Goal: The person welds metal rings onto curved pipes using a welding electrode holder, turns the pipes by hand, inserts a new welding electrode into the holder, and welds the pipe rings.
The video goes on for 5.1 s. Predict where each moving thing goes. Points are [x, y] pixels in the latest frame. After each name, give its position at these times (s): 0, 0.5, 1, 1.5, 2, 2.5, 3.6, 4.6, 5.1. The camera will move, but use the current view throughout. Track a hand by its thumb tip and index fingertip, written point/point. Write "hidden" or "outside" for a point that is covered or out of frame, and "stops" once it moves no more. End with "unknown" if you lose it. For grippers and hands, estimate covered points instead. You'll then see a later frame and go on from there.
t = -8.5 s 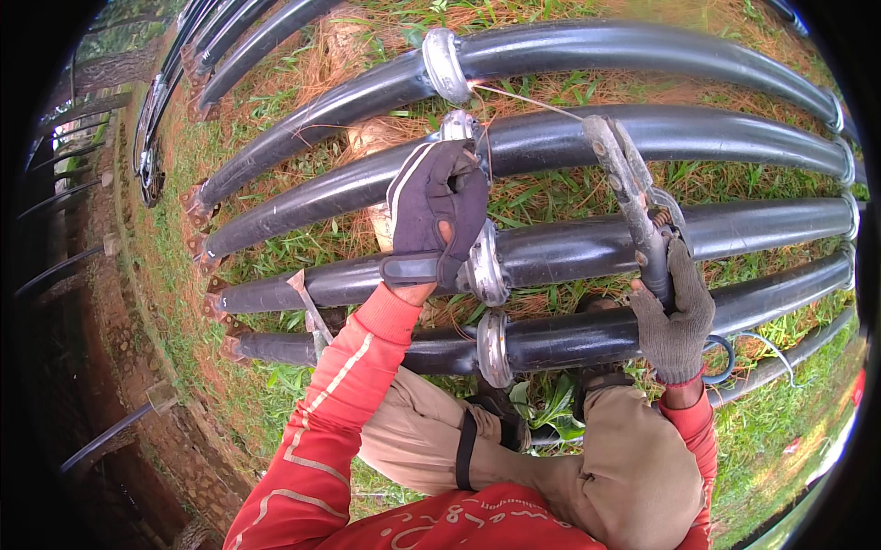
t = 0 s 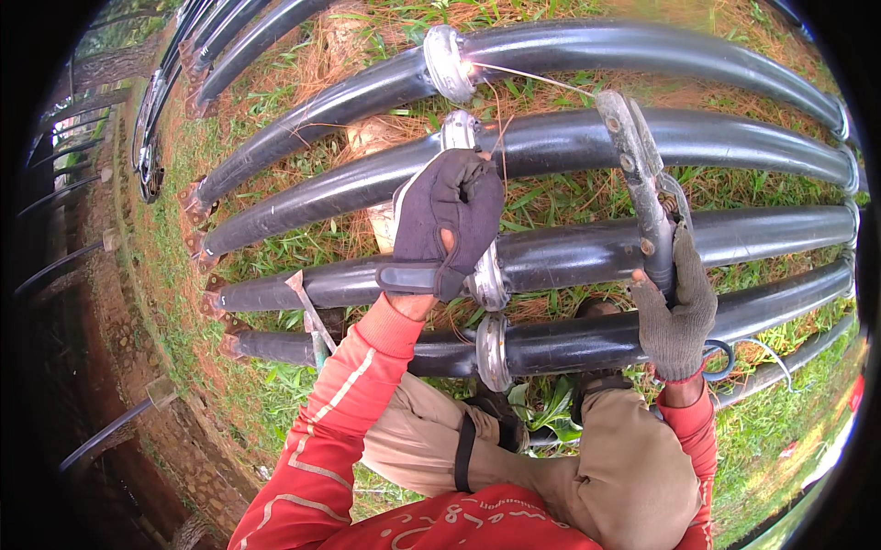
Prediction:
welding electrode holder with rod: [644, 190] [644, 189] [642, 190] [660, 182] [705, 192] [721, 206] [650, 110] [638, 113] [648, 112]
right hand: [638, 277]/[671, 234] [638, 276]/[670, 234] [636, 276]/[669, 232] [649, 272]/[684, 226] [677, 278]/[708, 229] [689, 289]/[722, 245] [667, 207]/[687, 150] [654, 203]/[675, 148] [660, 204]/[681, 147]

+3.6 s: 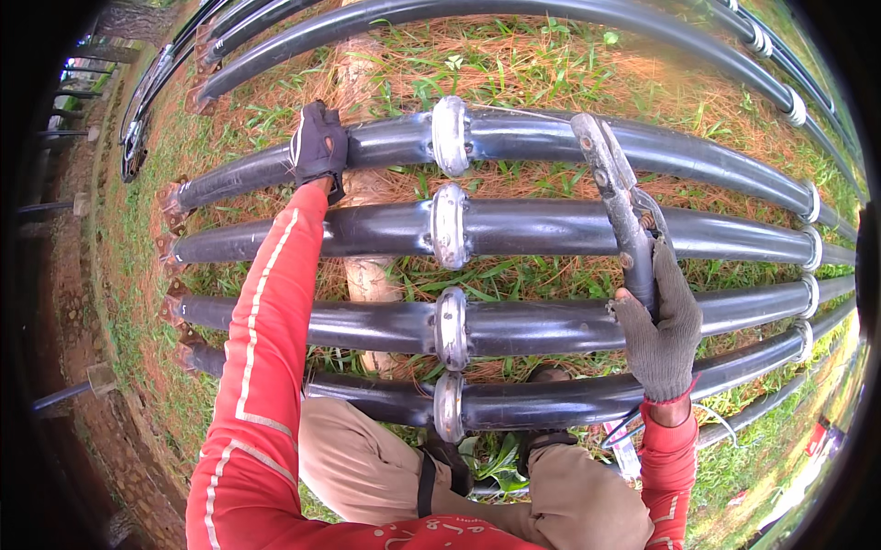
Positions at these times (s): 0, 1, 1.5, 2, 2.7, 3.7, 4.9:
welding electrode holder with rod: [622, 209] [611, 210] [620, 210] [615, 212] [613, 213] [619, 210] [705, 277]
right hand: [622, 296]/[649, 247] [611, 292]/[638, 244] [617, 292]/[644, 242] [611, 292]/[639, 243] [608, 293]/[636, 243] [612, 290]/[639, 244] [678, 345]/[699, 307]

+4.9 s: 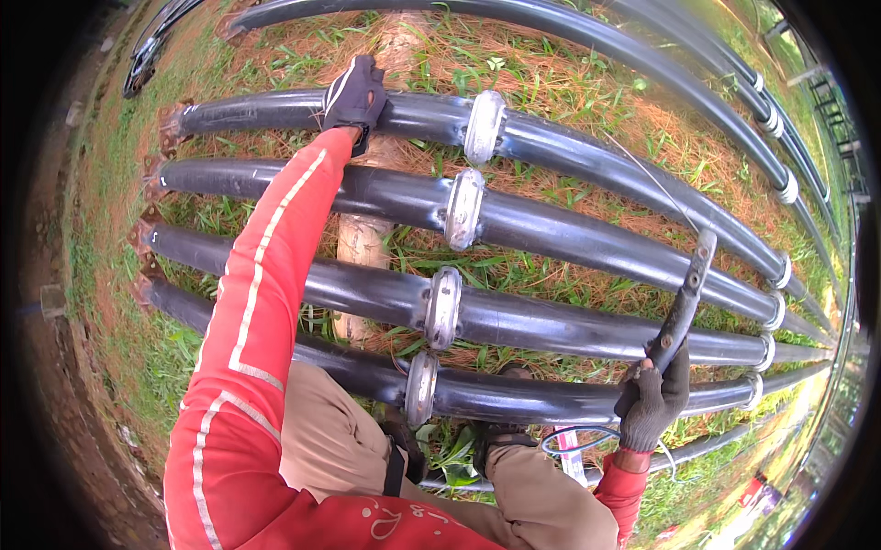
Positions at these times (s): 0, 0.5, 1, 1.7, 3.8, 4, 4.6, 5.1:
welding electrode holder with rod: [683, 305] [697, 355] [679, 435] [618, 434] hidden hidden hidden hidden
left hand: [382, 73]/[371, 68] [397, 73]/[387, 62] [360, 67]/[363, 66] [377, 115]/[378, 85] [365, 116]/[376, 78] [356, 121]/[370, 85] [346, 123]/[354, 77] [326, 128]/[345, 96]
right hand: [651, 360]/[673, 331] [658, 401]/[673, 377] [657, 428]/[667, 427] [619, 430]/[616, 427] [580, 174]/[579, 123] [582, 175]/[580, 123] [574, 175]/[577, 127] [575, 192]/[572, 141]

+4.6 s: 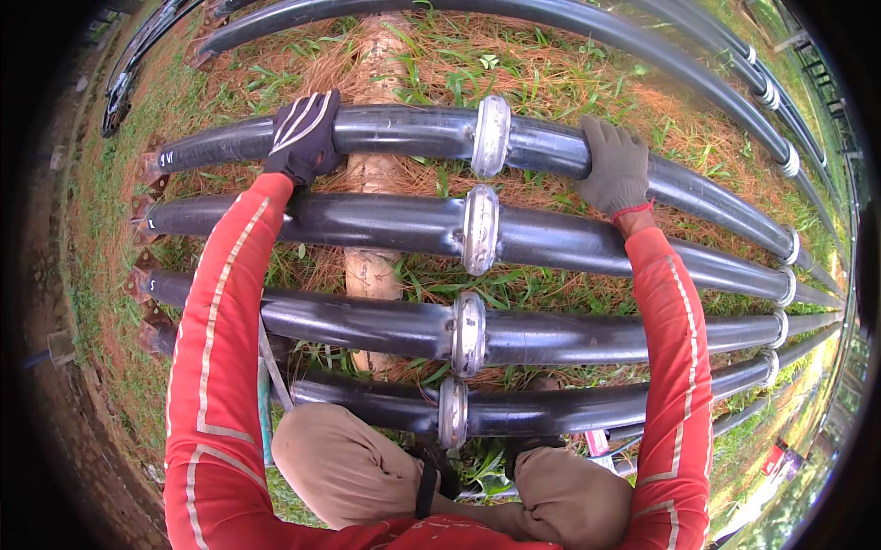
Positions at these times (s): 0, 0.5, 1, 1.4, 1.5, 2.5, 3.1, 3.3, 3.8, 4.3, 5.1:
left hand: [335, 143]/[338, 92] [314, 151]/[331, 113] [326, 145]/[331, 94] [327, 152]/[337, 98] [316, 155]/[333, 100] [327, 146]/[331, 93] [326, 146]/[322, 91] [327, 153]/[332, 101] [336, 153]/[332, 96] [336, 156]/[326, 99] [340, 158]/[349, 107]
right hand: [585, 175]/[584, 125] [588, 195]/[579, 139] [580, 174]/[581, 124] [592, 179]/[587, 123] [584, 181]/[574, 125] [576, 173]/[580, 124] [574, 172]/[578, 120] [581, 182]/[578, 129] [572, 178]/[576, 121] [572, 178]/[577, 125] [603, 193]/[616, 131]

